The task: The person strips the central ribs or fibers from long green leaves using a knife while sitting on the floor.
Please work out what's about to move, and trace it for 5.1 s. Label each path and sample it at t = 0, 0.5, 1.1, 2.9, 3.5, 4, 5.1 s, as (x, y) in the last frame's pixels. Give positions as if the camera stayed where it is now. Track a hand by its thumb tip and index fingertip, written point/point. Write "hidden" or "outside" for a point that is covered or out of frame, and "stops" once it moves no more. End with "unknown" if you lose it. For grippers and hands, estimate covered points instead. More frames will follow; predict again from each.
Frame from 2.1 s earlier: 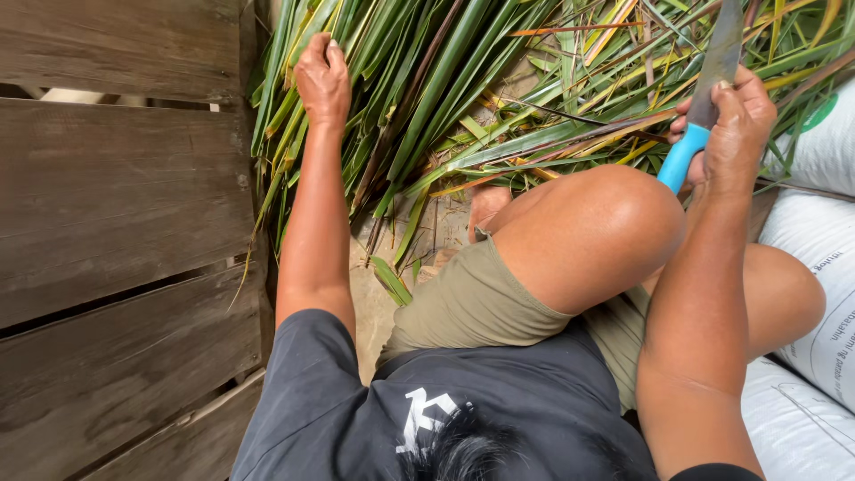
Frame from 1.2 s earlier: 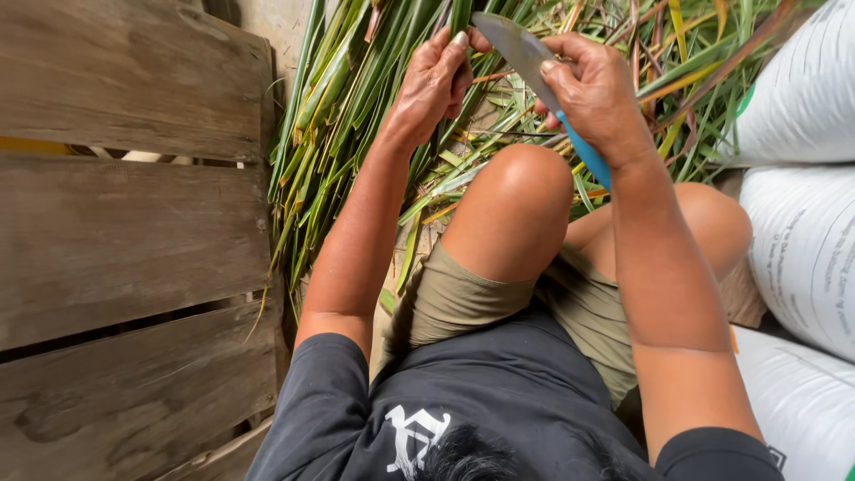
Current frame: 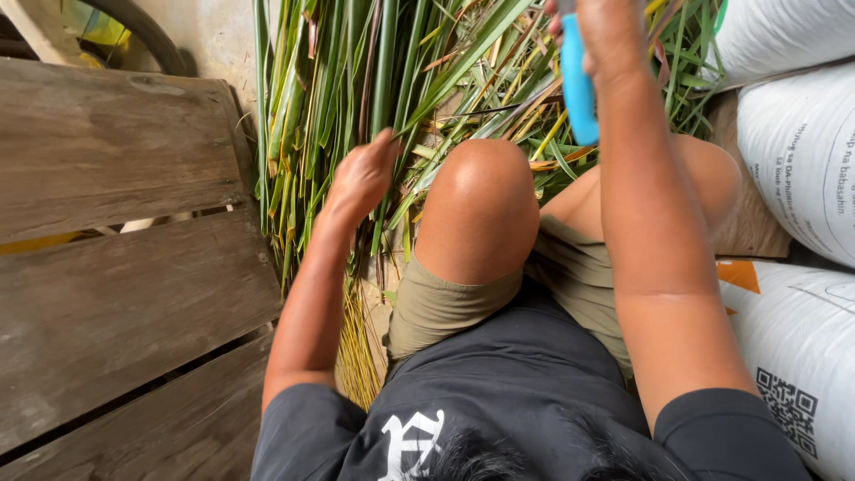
knife with blue handle: (570, 24) (568, 23) (564, 22) (509, 31) (496, 44) (727, 37) (504, 115)
long green palm leaf: (474, 51) (408, 90) (512, 3) (460, 35) (452, 36) hidden (478, 69)
left hand: (395, 148)/(398, 154) (316, 161)/(307, 130) (462, 19)/(476, 5) (470, 10)/(475, 12) outside/(421, 13) (78, 10)/outside (469, 86)/(484, 73)

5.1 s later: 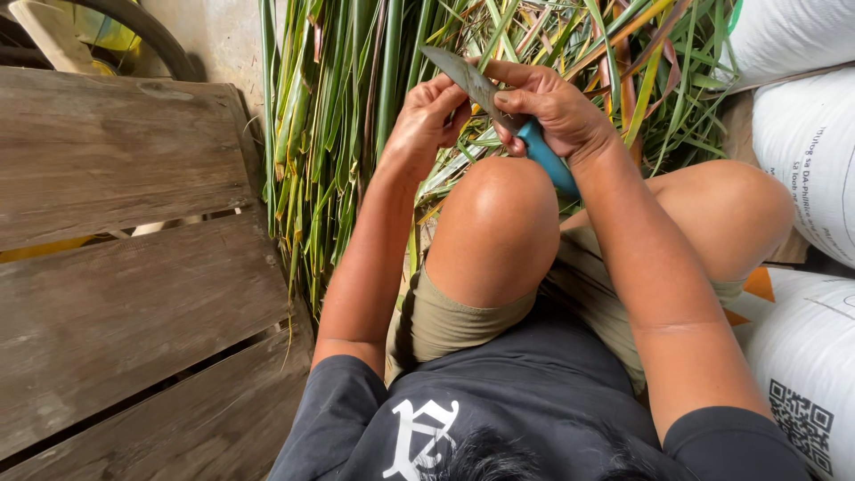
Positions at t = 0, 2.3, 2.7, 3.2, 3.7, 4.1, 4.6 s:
knife with blue handle: (505, 114) (653, 42) (499, 109) (493, 110) (490, 110) (500, 108) (504, 107)
long green palm leaf: (478, 67) (374, 71) (459, 56) (452, 47) (452, 52) (460, 47) (464, 48)
left hand: (469, 84)/(485, 71) (325, 188)/(321, 206) (442, 71)/(456, 79) (433, 74)/(442, 62) (439, 82)/(447, 93) (448, 89)/(451, 76) (441, 94)/(444, 76)
right hand: (494, 101)/(467, 66) outside/(659, 2) (481, 91)/(460, 47) (471, 86)/(454, 47) (472, 88)/(455, 51) (481, 82)/(461, 38) (484, 80)/(468, 43)

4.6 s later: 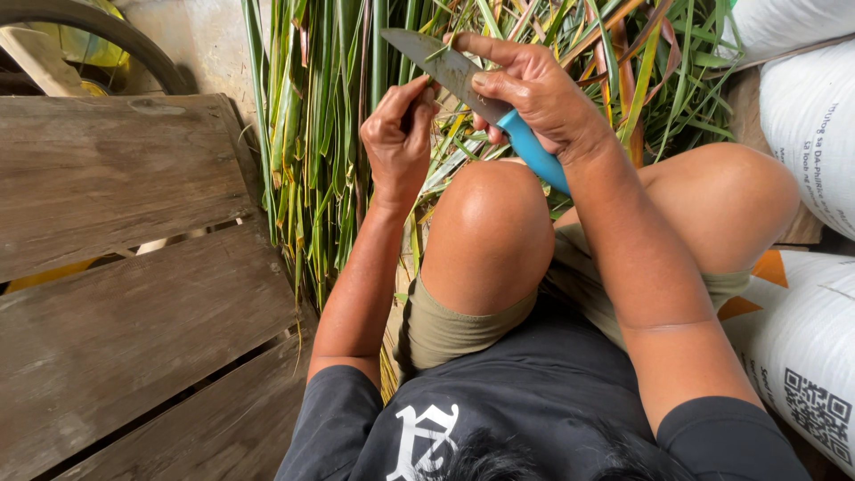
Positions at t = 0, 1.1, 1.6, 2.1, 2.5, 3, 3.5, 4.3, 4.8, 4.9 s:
knife with blue handle: (493, 106) (509, 91) (539, 66) (579, 46) (624, 37) hidden hidden (544, 60) (500, 97) (506, 99)
long green palm leaf: (448, 48) (462, 46) (453, 73) (436, 116) (431, 137) (421, 165) (188, 162) (485, 65) (468, 52) (473, 55)
left hand: (428, 97)/(429, 78) (421, 125)/(428, 111) (397, 155)/(404, 143) (378, 194)/(387, 186) (361, 219)/(369, 210) (326, 249)/(333, 246) (280, 141)/(270, 140) (446, 100)/(452, 83) (453, 75)/(468, 64) (454, 81)/(470, 91)
right hand: (470, 80)/(452, 42) (490, 67)/(472, 25) (518, 33)/(497, 4) (563, 8)/(564, 21) outside/(603, 14) unknown

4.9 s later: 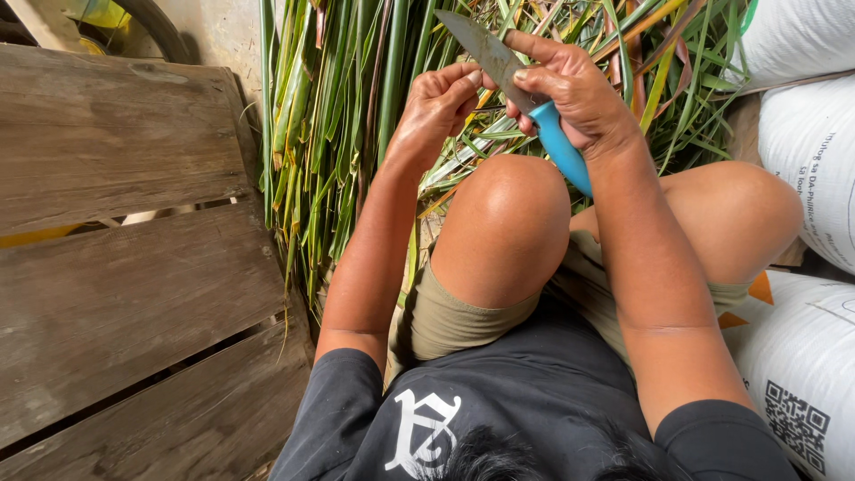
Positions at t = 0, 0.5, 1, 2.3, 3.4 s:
knife with blue handle: (528, 98) (612, 54) hidden (516, 111) (626, 47)
long green palm leaf: (500, 51) (501, 85) (464, 95) (484, 55) (461, 146)
left hand: (478, 75)/(493, 86) (441, 148)/(452, 162) (405, 152)/(418, 156) (465, 86)/(481, 88) (404, 203)/(418, 203)
right hand: (515, 75)/(497, 34) (600, 18)/(603, 25) unknown

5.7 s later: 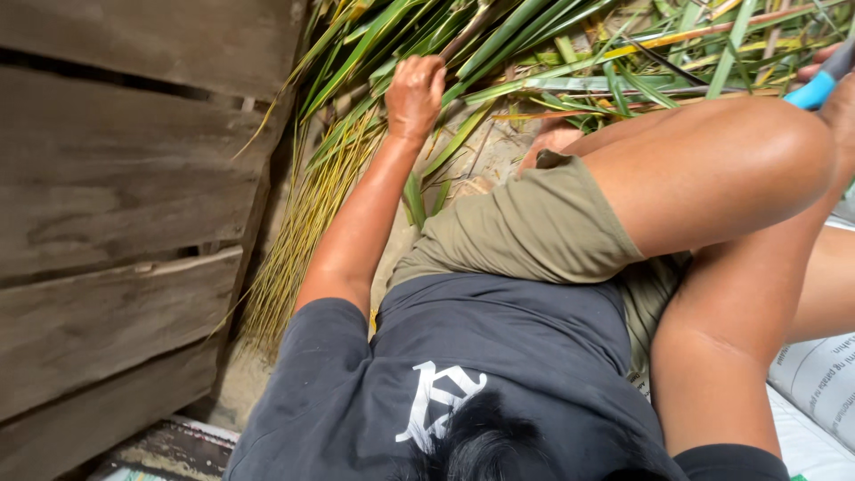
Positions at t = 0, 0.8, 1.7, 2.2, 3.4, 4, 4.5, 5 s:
knife with blue handle: hidden (811, 130) (787, 116) (780, 121) (720, 97) (699, 84) outside (809, 79)
long green palm leaf: hidden outside outside outside outside (747, 38) (574, 77) (767, 50)
left hand: (440, 70)/(443, 63) (496, 10)/(506, 7) outside (547, 15)/(562, 0) (683, 9)/(701, 10) (632, 66)/(639, 56) (441, 105)/(446, 90) (759, 36)/(759, 26)

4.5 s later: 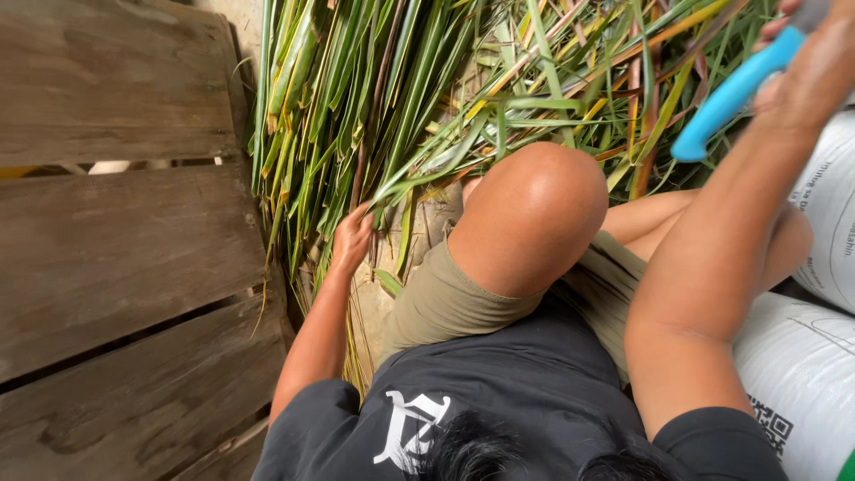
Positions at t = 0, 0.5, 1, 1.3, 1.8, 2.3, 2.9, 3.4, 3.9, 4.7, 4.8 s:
knife with blue handle: (788, 43) (567, 67) (544, 74) (538, 77) (818, 28) (518, 107) (524, 107) (565, 91) (648, 75) (567, 105) (572, 101)
long green palm leaf: (461, 136) (527, 65) (513, 64) (507, 71) (235, 68) (499, 47) (519, 48) (520, 62) (508, 105) (560, 45) (567, 44)
left hand: (372, 215)/(374, 201) (509, 64)/(524, 47) (515, 47)/(521, 36) (511, 47)/(516, 38) outside (467, 74)/(478, 87) (483, 78)/(491, 74) (471, 106)/(474, 91) (411, 173)/(413, 163) (531, 71)/(542, 70) (539, 69)/(552, 66)
right hand: outside/(789, 8) (537, 56)/(541, 31) (512, 74)/(524, 17) (514, 70)/(515, 66) (800, 21)/(827, 20) (506, 84)/(501, 46) (509, 83)/(493, 64) (549, 59)/(545, 29) (642, 32)/(646, 45) (556, 74)/(540, 28) (557, 75)/(536, 33)

